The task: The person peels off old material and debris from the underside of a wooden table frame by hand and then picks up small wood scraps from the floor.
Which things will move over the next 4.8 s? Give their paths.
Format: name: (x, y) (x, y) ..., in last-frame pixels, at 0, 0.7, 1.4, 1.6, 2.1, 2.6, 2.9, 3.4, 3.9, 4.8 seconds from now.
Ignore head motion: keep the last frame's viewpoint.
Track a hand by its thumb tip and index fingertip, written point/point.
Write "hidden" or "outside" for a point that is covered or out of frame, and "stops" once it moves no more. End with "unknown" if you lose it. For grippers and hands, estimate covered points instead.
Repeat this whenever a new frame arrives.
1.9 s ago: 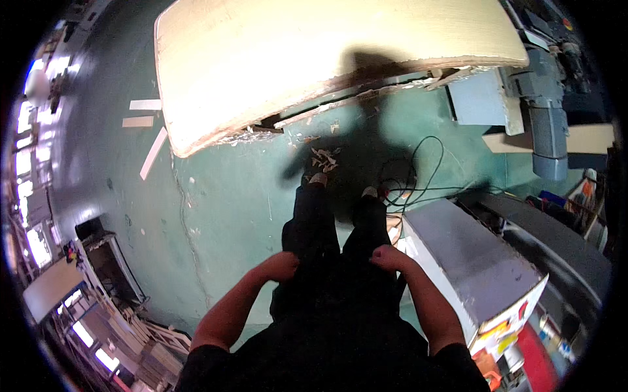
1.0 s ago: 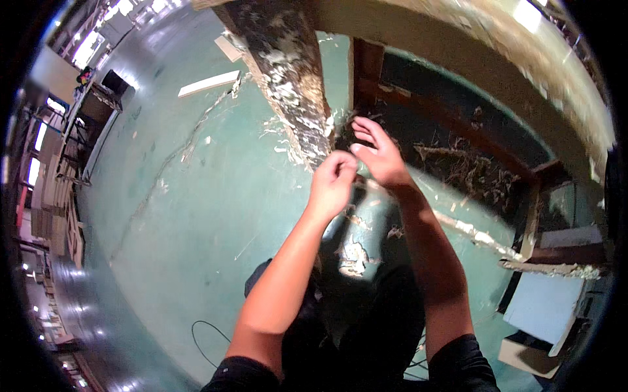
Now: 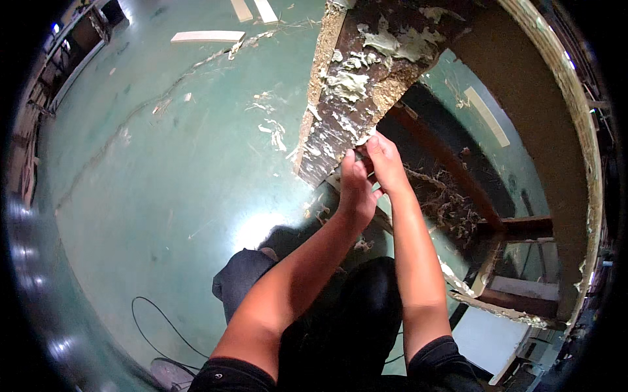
left hand: (346, 150)/(375, 151) (353, 135)/(372, 134) (351, 136)/(353, 155) (352, 136)/(346, 145) (349, 136)/(347, 140) (351, 136)/(350, 142) (360, 136)/(357, 138) (354, 131)/(356, 135) (344, 132)/(346, 137) (330, 205)/(325, 197)
right hand: (369, 134)/(358, 142) (367, 131)/(362, 134) (372, 132)/(362, 133) (372, 131)/(361, 135) (370, 133)/(357, 138) (370, 132)/(357, 140) (369, 132)/(355, 138) (367, 132)/(355, 135) (365, 132)/(354, 134) (357, 151)/(358, 131)

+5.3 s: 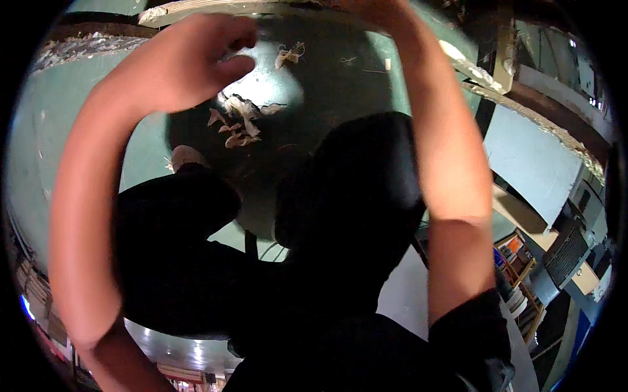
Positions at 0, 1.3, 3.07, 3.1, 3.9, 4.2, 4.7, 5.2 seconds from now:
left hand: (247, 61)/(248, 37) outside/(303, 3) outside outside outside outside (278, 3)/(277, 8) (284, 5)/(298, 3)
right hand: outside (398, 18)/(406, 29) (369, 24)/(378, 26) (368, 27)/(379, 27) (363, 27)/(370, 27) (371, 32)/(375, 28) (366, 24)/(365, 27) (359, 11)/(364, 19)

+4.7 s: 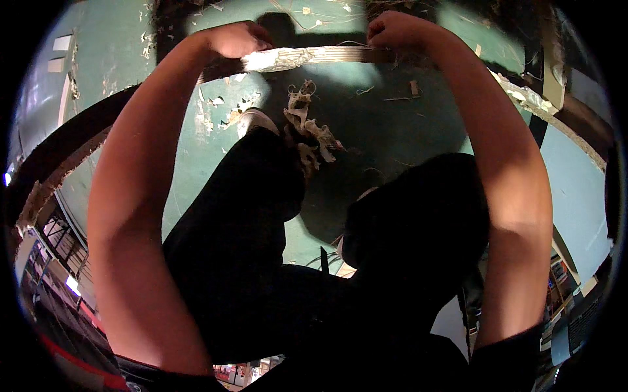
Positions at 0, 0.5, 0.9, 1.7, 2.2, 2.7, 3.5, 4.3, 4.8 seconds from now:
small cream-colored scrap of peeled material: hidden (272, 36) (260, 45) (269, 37) (277, 39) (264, 37) (262, 21) (263, 68) (264, 67)
left hand: (265, 48)/(270, 49) (271, 50)/(289, 38) (257, 62)/(267, 55) (268, 52)/(273, 35) (271, 52)/(279, 33) (259, 50)/(263, 30) (263, 35)/(264, 18) (262, 83)/(260, 56) (268, 79)/(264, 50)
right hand: (371, 45)/(373, 47) (350, 40)/(363, 43) (338, 52)/(362, 53) (282, 56)/(280, 62) (299, 57)/(286, 61) (284, 63)/(275, 67) (291, 45)/(279, 41) (270, 72)/(272, 62) (274, 72)/(276, 50)

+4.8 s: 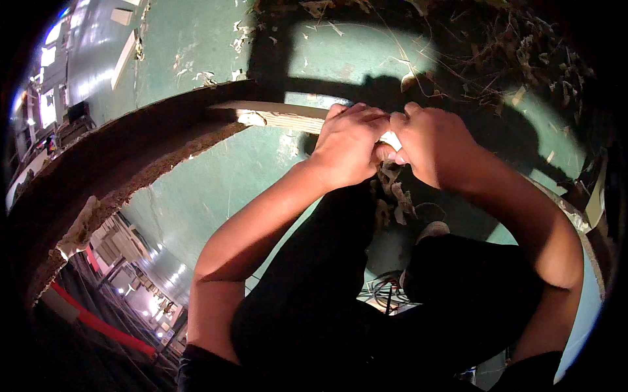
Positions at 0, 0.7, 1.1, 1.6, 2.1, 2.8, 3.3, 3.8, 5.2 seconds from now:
small cream-colored scrap of peeled material: (391, 140) (383, 154) (391, 171) (400, 192) hidden hidden hidden hidden hidden
left hand: (390, 153)/(395, 121) (376, 159)/(387, 142) (370, 176)/(381, 167) (378, 197)/(374, 191) (385, 149)/(392, 156) (402, 144)/(399, 155) (399, 149)/(399, 154) (394, 148)/(394, 159) (465, 147)/(466, 147)
right hand: (400, 151)/(406, 126) (405, 156)/(406, 145) (401, 187)/(404, 187) (421, 205)/(427, 198) (419, 212)/(425, 201) (419, 146)/(411, 159) (430, 146)/(410, 166) (425, 150)/(404, 172) (480, 151)/(480, 153)

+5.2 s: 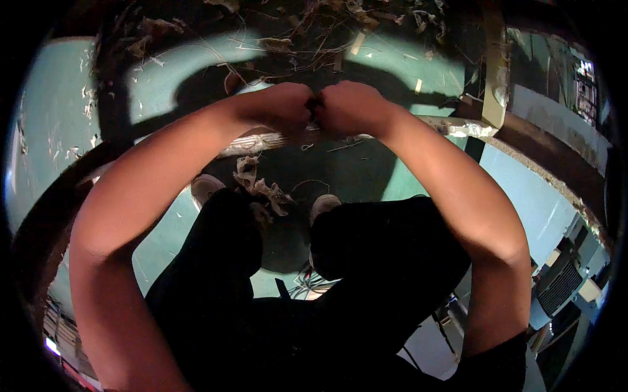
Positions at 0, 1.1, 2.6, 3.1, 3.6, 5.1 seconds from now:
left hand: (305, 116)/(309, 116) (317, 118)/(307, 123) (305, 112)/(311, 111) (311, 122)/(305, 122) (329, 156)/(319, 126) (370, 143)/(370, 118)
right hand: (322, 113)/(325, 114) (323, 115)/(322, 113) (316, 110)/(309, 109) (317, 107)/(314, 111) (337, 110)/(345, 114) (386, 115)/(389, 115)

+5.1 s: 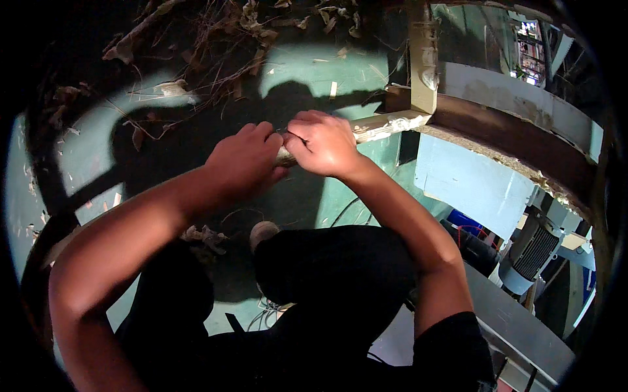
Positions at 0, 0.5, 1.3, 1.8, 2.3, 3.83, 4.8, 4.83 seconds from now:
right hand: (291, 139)/(296, 137) (383, 108)/(385, 114) (369, 111)/(370, 109) (371, 106)/(374, 107) (399, 134)/(394, 144) (385, 124)/(378, 141) (392, 127)/(385, 137) (392, 126)/(385, 137)

